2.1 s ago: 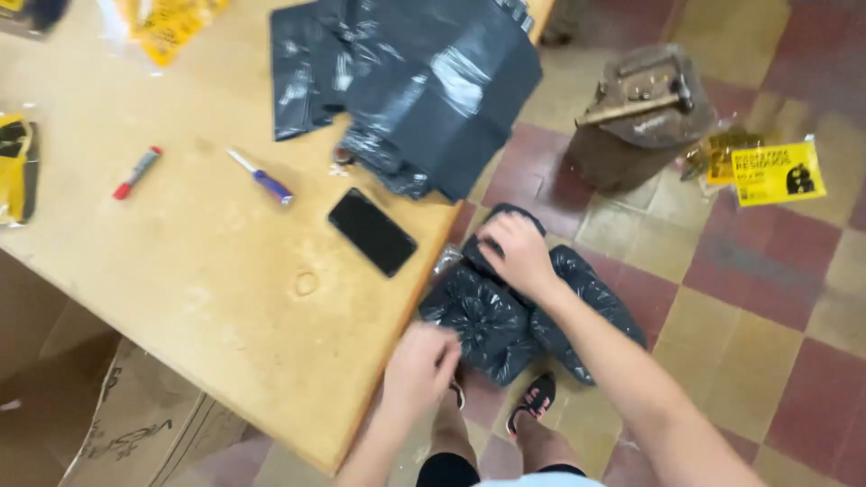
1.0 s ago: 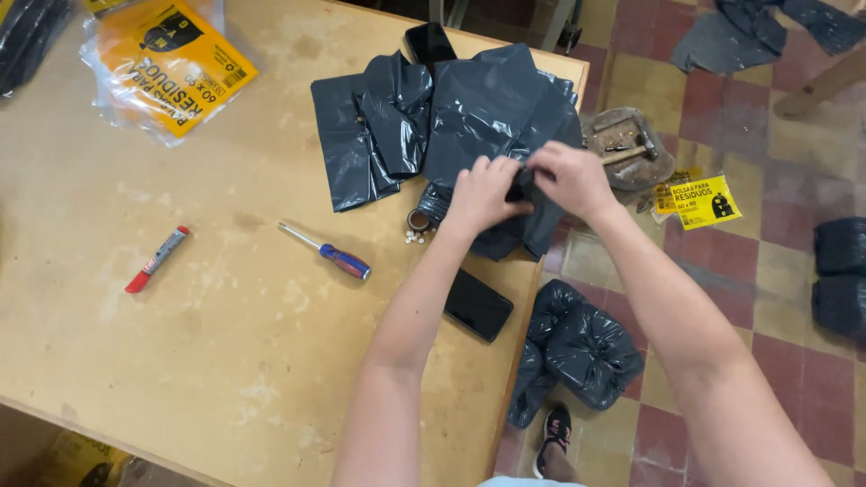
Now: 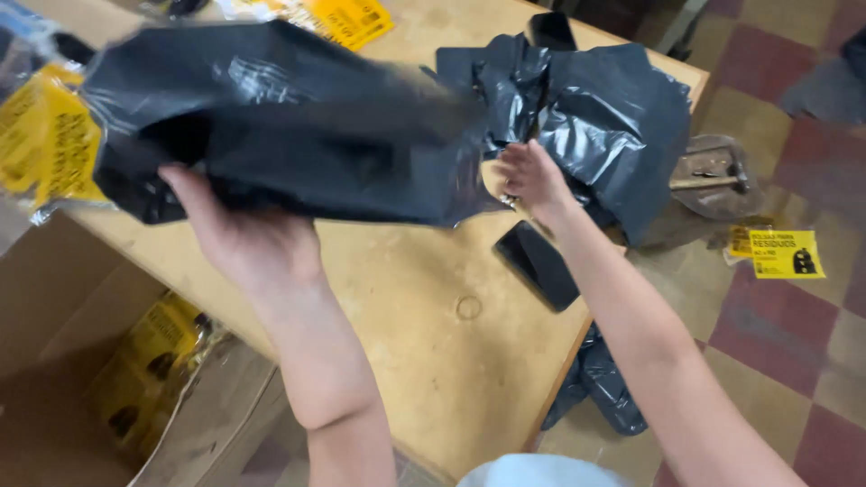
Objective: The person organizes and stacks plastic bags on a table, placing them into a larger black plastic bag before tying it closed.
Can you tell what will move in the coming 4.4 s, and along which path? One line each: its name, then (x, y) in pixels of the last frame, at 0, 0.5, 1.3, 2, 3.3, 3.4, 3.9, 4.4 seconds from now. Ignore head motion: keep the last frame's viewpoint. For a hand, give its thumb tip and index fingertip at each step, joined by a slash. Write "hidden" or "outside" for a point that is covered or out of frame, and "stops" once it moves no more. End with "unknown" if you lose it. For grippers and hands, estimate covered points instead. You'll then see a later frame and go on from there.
large black plastic bag: (284, 129) (351, 427) outside outside (76, 252) (92, 287) (167, 306) (269, 230)
left hand: (171, 175)/(185, 118) outside outside outside/(80, 486) (183, 401)/(164, 336) (161, 360)/(167, 342) (22, 143)/(41, 147) (135, 175)/(172, 137)
right hand: (532, 140)/(509, 149) (457, 338)/(452, 329) outside (169, 446)/(176, 437) (250, 385)/(295, 362) (255, 382)/(260, 356) (357, 361)/(366, 319) (463, 280)/(459, 264)

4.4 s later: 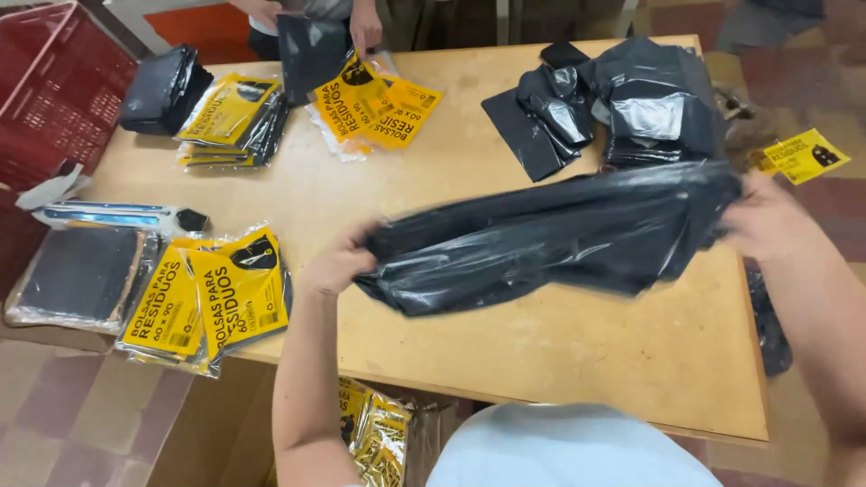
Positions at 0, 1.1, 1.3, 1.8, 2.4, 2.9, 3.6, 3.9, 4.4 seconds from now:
large black plastic bag: (548, 237) (533, 286) (535, 280) (524, 292) (532, 267) (536, 239) (546, 241) stops
left hand: (370, 266)/(389, 225) (496, 296)/(487, 281) (496, 293)/(490, 280) (503, 281)/(484, 278) (481, 280)/(484, 242) (497, 253)/(501, 237) outside outside (362, 462)/(359, 450)
right hand: (700, 216)/(693, 204) (546, 316)/(560, 308) (567, 318)/(565, 301) (580, 272)/(581, 269) (572, 284)/(566, 243) (584, 266)/(563, 238) (385, 478)/(364, 464) (376, 482)/(357, 457) (369, 444)/(347, 425)

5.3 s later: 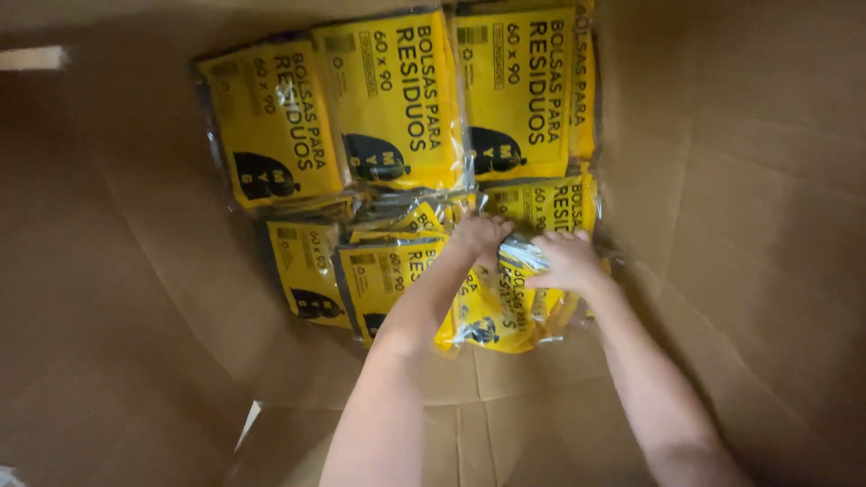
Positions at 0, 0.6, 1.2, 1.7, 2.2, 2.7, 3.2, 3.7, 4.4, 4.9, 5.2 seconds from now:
stack of yellow bag packs: (521, 291) (516, 280) (527, 274) (526, 281) (536, 352) outside outside outside outside outside outside
yellow pack of trash bags: hidden (505, 273) (519, 265) (515, 285) outside hidden hidden hidden hidden hidden hidden
left hand: (500, 279)/(514, 229) (517, 245)/(486, 215) (495, 227)/(492, 226) (467, 249)/(495, 258) (517, 388)/(466, 341) unknown
right hand: (524, 287)/(534, 246) (523, 289)/(546, 255) (565, 258)/(570, 252) (546, 246)/(556, 247) (566, 323)/(574, 327) unknown

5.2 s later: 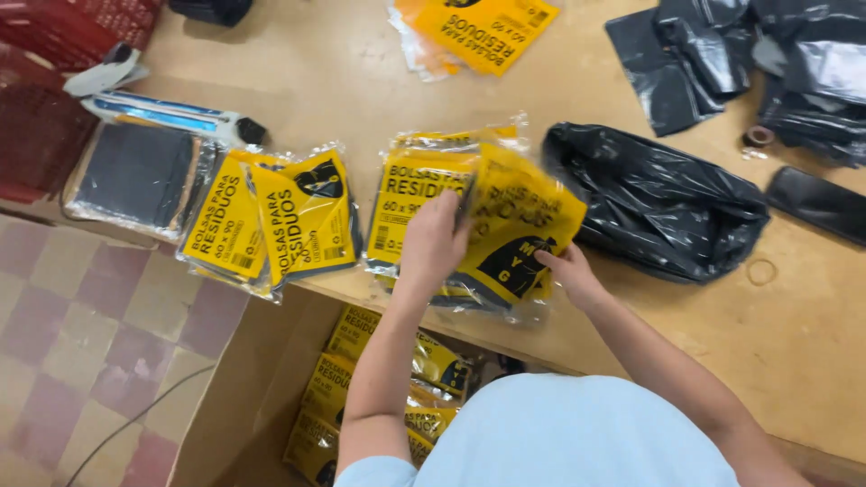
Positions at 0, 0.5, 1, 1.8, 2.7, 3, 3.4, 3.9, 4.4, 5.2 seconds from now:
yellow pack of trash bags: (517, 230) outside (808, 376) (570, 302) (570, 302) hidden hidden hidden hidden hidden
yellow pack of trash bags: (426, 203) (426, 203) (426, 203) (407, 220) (552, 221) (749, 319) (730, 331) (725, 320) stops
yellow pack of trash bags: hidden hidden hidden hidden (416, 203) (416, 203) (416, 203) (421, 204) (462, 209) (475, 223)
left hand: (469, 223)/(458, 213) (614, 288)/(633, 291) (646, 316)/(624, 290) (352, 222)/(330, 226) (478, 257)/(481, 235) (626, 290)/(628, 292) (651, 311)/(637, 290) (373, 218)/(356, 221) (403, 229)/(394, 222) (425, 221)/(411, 224)
right hand: (536, 253)/(541, 240) (852, 316)/(833, 299) (800, 345)/(815, 353) (472, 237)/(480, 216) (607, 196)/(628, 174) outside (777, 349)/(830, 337) (562, 254)/(564, 221) (486, 207)/(499, 198) (518, 216)/(522, 203)

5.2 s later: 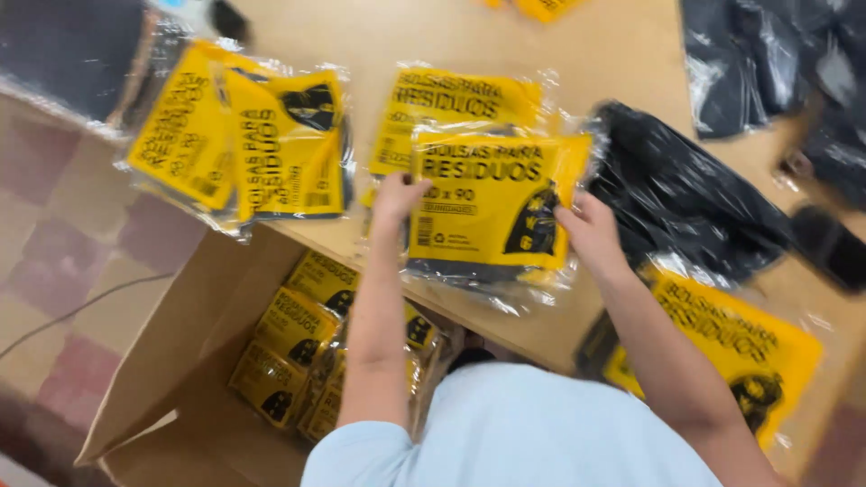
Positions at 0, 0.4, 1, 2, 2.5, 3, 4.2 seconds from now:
yellow pack of trash bags: (494, 203) (759, 337) (715, 355) (719, 347) (719, 347) (719, 347) hidden
yellow pack of trash bags: (460, 111) (460, 111) (460, 111) (468, 145) (478, 169) (509, 182) (727, 370)
left hand: (439, 190)/(420, 188) (633, 313)/(626, 285) (661, 334)/(633, 300) (415, 148)/(408, 143) (430, 149)/(405, 151) (471, 192)/(457, 179) (678, 318)/(656, 309)
right hand: (552, 211)/(557, 197) outside (755, 384)/(767, 378) (510, 182)/(488, 166) (490, 225)/(474, 222) (537, 224)/(535, 194) (792, 351)/(794, 355)

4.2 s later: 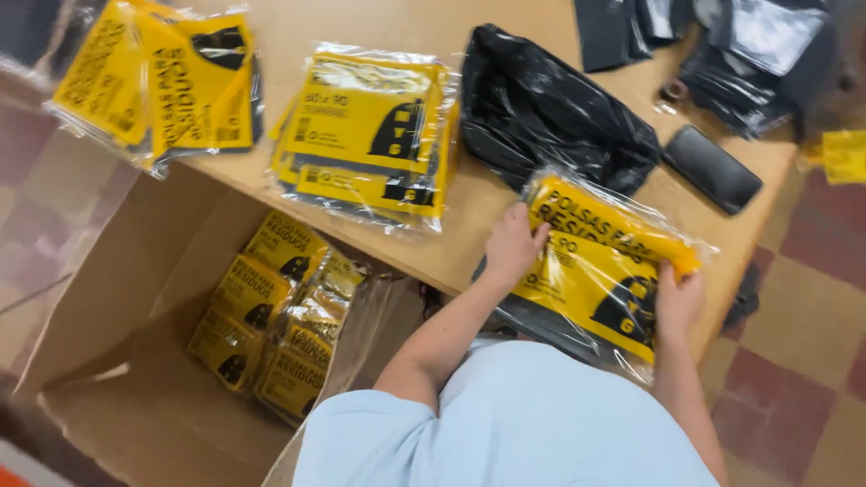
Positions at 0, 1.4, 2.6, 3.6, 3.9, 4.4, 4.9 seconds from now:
yellow pack of trash bags: (365, 111) (411, 165) (414, 176) (611, 277) (593, 277) (577, 273) (595, 274)
left hand: (548, 223)/(532, 218) (314, 129)/(311, 139) (355, 152)/(326, 143) (545, 231)/(534, 216) (553, 236)/(502, 223) (542, 221)/(499, 225) (490, 320)/(473, 321)
right hand: (666, 260)/(673, 266) (402, 234)/(379, 194) (404, 239)/(407, 210) (711, 289)/(705, 288) (655, 269)/(684, 290) (653, 268)/(660, 299) (566, 216)/(580, 198)

